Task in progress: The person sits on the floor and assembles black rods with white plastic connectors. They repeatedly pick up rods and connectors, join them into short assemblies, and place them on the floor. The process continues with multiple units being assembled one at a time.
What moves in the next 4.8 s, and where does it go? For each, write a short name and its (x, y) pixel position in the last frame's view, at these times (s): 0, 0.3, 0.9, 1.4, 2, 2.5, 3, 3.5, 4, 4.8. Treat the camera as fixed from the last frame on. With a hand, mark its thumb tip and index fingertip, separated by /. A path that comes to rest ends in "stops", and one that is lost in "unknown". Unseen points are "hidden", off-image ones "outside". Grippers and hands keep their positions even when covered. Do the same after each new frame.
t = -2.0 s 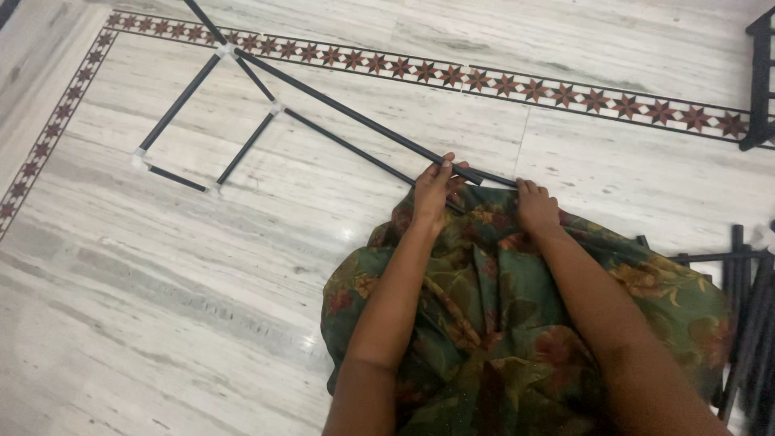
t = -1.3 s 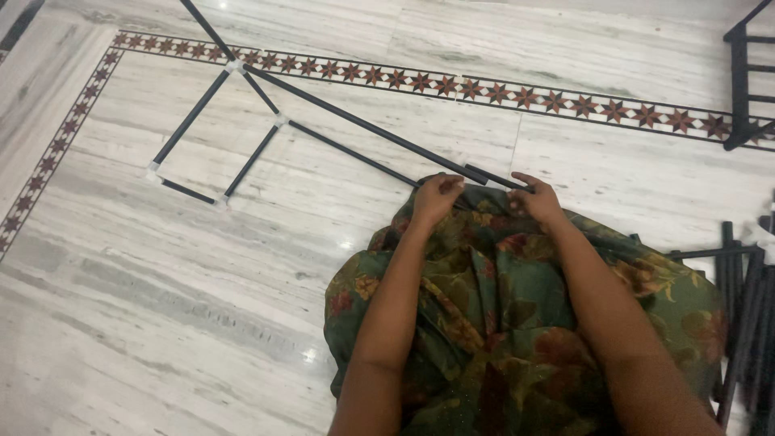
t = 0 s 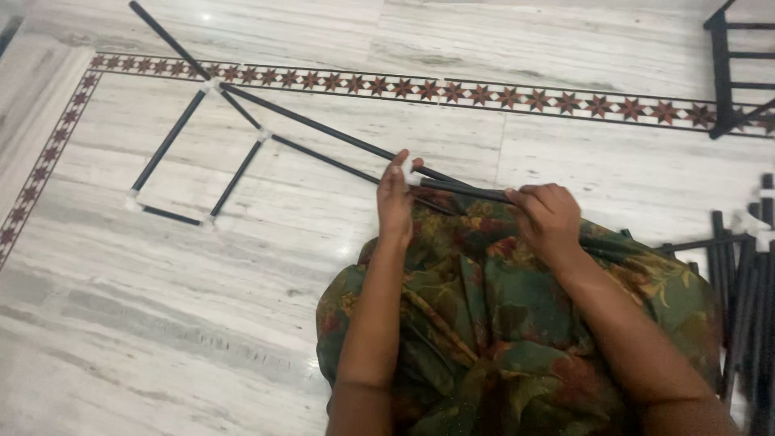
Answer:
black rod frame with white connectors: (202, 155) (202, 155) (202, 155) (202, 155) (202, 155) (202, 155) (291, 104) (375, 67) (332, 160) (344, 111)
short black rod: (472, 191) (482, 198) (773, 279) outside hidden hidden hidden hidden hidden hidden
white plastic connector: (411, 174) (411, 177) (413, 170) (490, 220) (758, 193) hidden hidden hidden hidden hidden
long black rod: (345, 137) (345, 137) (345, 137) (345, 137) (345, 137) (345, 137) (469, 97) (545, 124) (537, 140) (494, 76)
long black rod: (357, 172) (357, 172) (357, 172) (357, 172) (357, 172) (357, 172) (474, 144) (614, 53) hidden hidden
left hand: (396, 165)/(406, 152) (399, 172)/(404, 151) (408, 166)/(403, 150) (487, 231)/(481, 198) (417, 176)/(392, 157) (413, 171)/(408, 161) (406, 163)/(398, 154) (382, 159)/(341, 145) (327, 161)/(341, 159) (394, 173)/(386, 170)
right hand: (509, 206)/(510, 194) (509, 189)/(508, 200) outside (513, 243)/(506, 213) (751, 192)/(755, 176) (446, 169)/(450, 150) (565, 170)/(575, 168) (655, 209)/(676, 209) (646, 201)/(655, 207) (540, 183)/(497, 180)

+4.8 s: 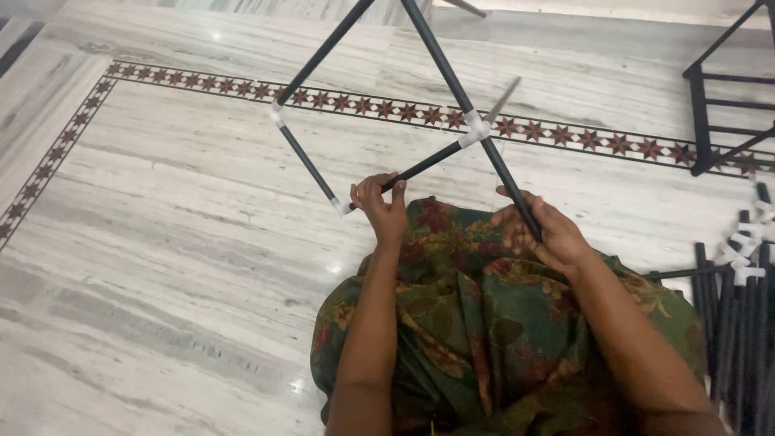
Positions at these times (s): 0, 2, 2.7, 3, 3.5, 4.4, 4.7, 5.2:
black rod frame with white connectors: (375, 109) (359, 157) (400, 120) (417, 125) (428, 127) (374, 120) (387, 125) (394, 137)
long black rod: (503, 99) (577, 104) (572, 218) (570, 231) (570, 253) (596, 218) hidden hidden
long black rod: hidden (434, 20) (575, 70) (572, 71) (592, 118) (497, 35) (452, 27) (589, 123)
left hand: (404, 182)/(396, 179) (396, 192)/(393, 203) (412, 172)/(414, 179) (412, 168)/(411, 175) (402, 176)/(413, 189) (347, 167)/(370, 179) (355, 171)/(377, 181) (386, 175)/(400, 185)
right hand: (542, 197)/(501, 194) (588, 214)/(609, 180) (483, 222)/(490, 206) (490, 244)/(492, 210) (476, 226)/(478, 237) (539, 206)/(547, 206) unknown

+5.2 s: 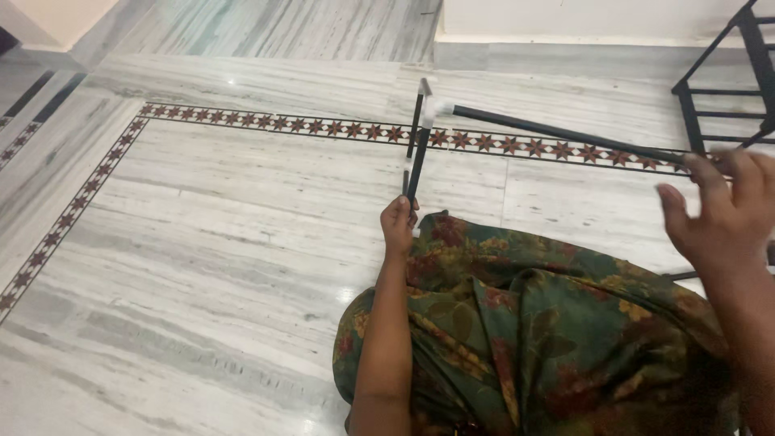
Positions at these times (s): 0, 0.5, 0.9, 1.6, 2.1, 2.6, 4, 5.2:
black rod frame with white connectors: (417, 157) (443, 171) (425, 173) (495, 162) (514, 212) (521, 224) (476, 238) (559, 249)
long black rod: (593, 140) (624, 186) (580, 218) hidden hidden hidden hidden hidden
left hand: (402, 196)/(415, 206) (410, 195)/(420, 179) (392, 176)/(405, 172) (394, 191)/(400, 191) (423, 203)/(426, 209) (397, 185)/(421, 197) (441, 194)/(436, 187) (423, 212)/(412, 209)
right hand: (656, 176)/(689, 150) (590, 183)/(593, 181) (542, 217)/(547, 203) unknown

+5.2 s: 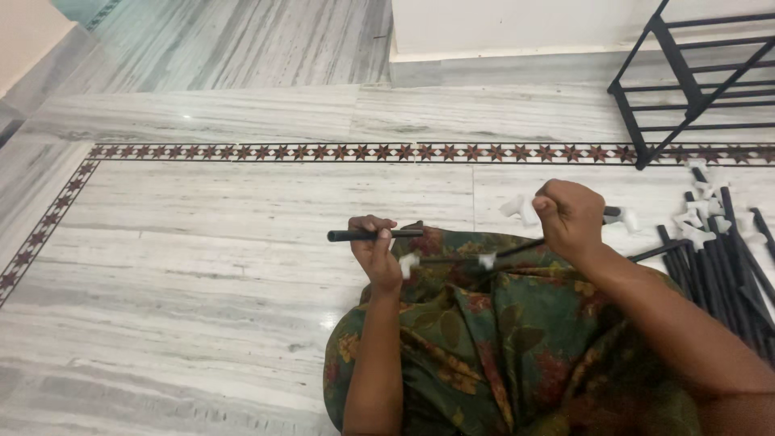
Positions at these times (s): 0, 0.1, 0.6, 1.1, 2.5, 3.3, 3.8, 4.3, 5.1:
black rod frame with white connectors: (515, 248) (510, 264) (490, 245) (481, 276) (418, 217) (394, 199) (428, 196) (490, 198) (464, 181)
bunch of short black rods: (375, 234) (369, 236) (350, 216) (396, 243) (420, 261) (404, 256) (374, 234) (399, 250) (362, 248)
white plastic connector: hidden hidden hidden hidden (493, 253) (489, 248) (517, 234) hidden hidden
white plastic connector: hidden hidden hidden hidden hidden hidden hidden (435, 263) (479, 272)
left hand: (385, 228)/(374, 227) (365, 235)/(355, 226) (366, 210)/(358, 212) (398, 222)/(408, 227) (449, 262)/(455, 244) (432, 256)/(442, 236) (381, 229)/(384, 222) (366, 221)/(379, 221) (347, 228)/(354, 229)
right hand: (535, 197)/(544, 207) (543, 179)/(550, 197) (647, 158)/(613, 178) (588, 182)/(566, 191) (492, 240)/(493, 233) (491, 244)/(484, 240) (521, 238)/(513, 228) (474, 245)/(461, 234) (476, 260)/(479, 255)

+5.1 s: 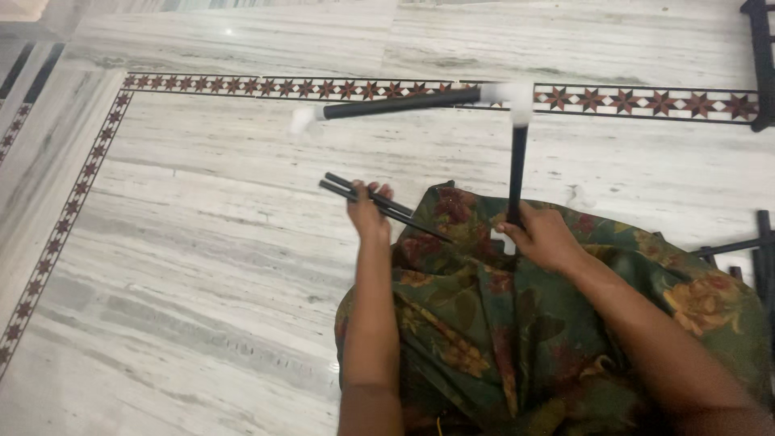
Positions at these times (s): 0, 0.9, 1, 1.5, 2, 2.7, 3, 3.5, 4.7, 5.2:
black rod frame with white connectors: (496, 133) (392, 190) (389, 189) (386, 187) (389, 192) (389, 199) (393, 198) (372, 192) (365, 198) (409, 141)
bunch of short black rods: (378, 203) (396, 206) (395, 208) (394, 208) (393, 213) (381, 216) (387, 219) (381, 215) (393, 207) (442, 216)
white plastic connector: (503, 240) (472, 224) (472, 223) (466, 235) (470, 241) (462, 239) (478, 241) (577, 181) hidden hidden
left hand: (362, 182)/(371, 182) (387, 170)/(395, 168) (382, 171)/(391, 169) (392, 174)/(399, 175) (386, 176)/(392, 177) (368, 178)/(375, 180) (372, 180)/(378, 182) (376, 189)/(381, 187) (387, 184)/(386, 178) (449, 203)/(449, 193)
right hand: (500, 228)/(506, 220) (490, 214)/(454, 241) (497, 209)/(456, 235) (463, 249)/(471, 231) (464, 251)/(462, 242) (482, 237)/(473, 230) (475, 240)/(473, 226) (572, 204)/(556, 191) (446, 228)/(447, 202) (471, 216)/(475, 183)

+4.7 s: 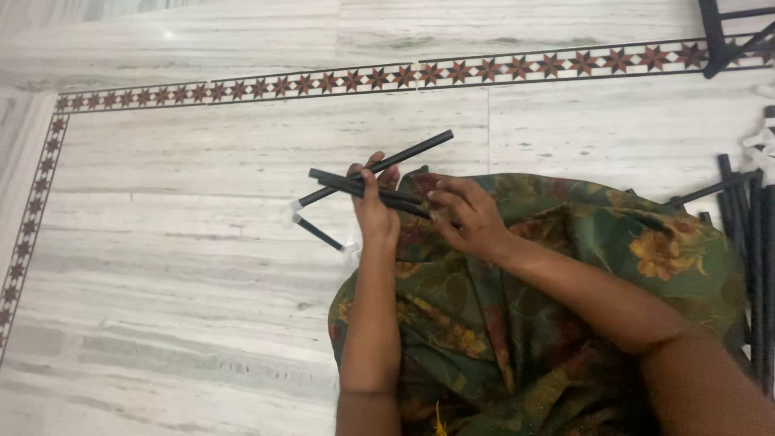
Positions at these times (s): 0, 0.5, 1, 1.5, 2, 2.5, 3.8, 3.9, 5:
black rod frame with white connectors: (345, 188) (384, 121) (480, 116) (490, 120) (469, 123) (397, 175) (450, 180) (454, 178) (507, 217)
bunch of short black rods: (375, 194) (428, 196) (422, 214) (417, 199) (386, 185) (388, 197) (390, 211) (387, 206) (436, 229)
left hand: (366, 170)/(365, 164) (434, 182)/(433, 172) (443, 216)/(443, 178) (458, 206)/(450, 183) (400, 171)/(400, 168) (398, 168)/(398, 155) (424, 216)/(430, 182) (420, 210)/(434, 175) (465, 241)/(486, 208)
right hand: (433, 210)/(431, 185) (457, 194)/(459, 159) (512, 135)/(499, 143) (483, 159)/(482, 168) (486, 165)/(486, 172) (450, 196)/(425, 221) (496, 145)/(485, 153) (491, 146)/(482, 169) (566, 189)/(534, 198)

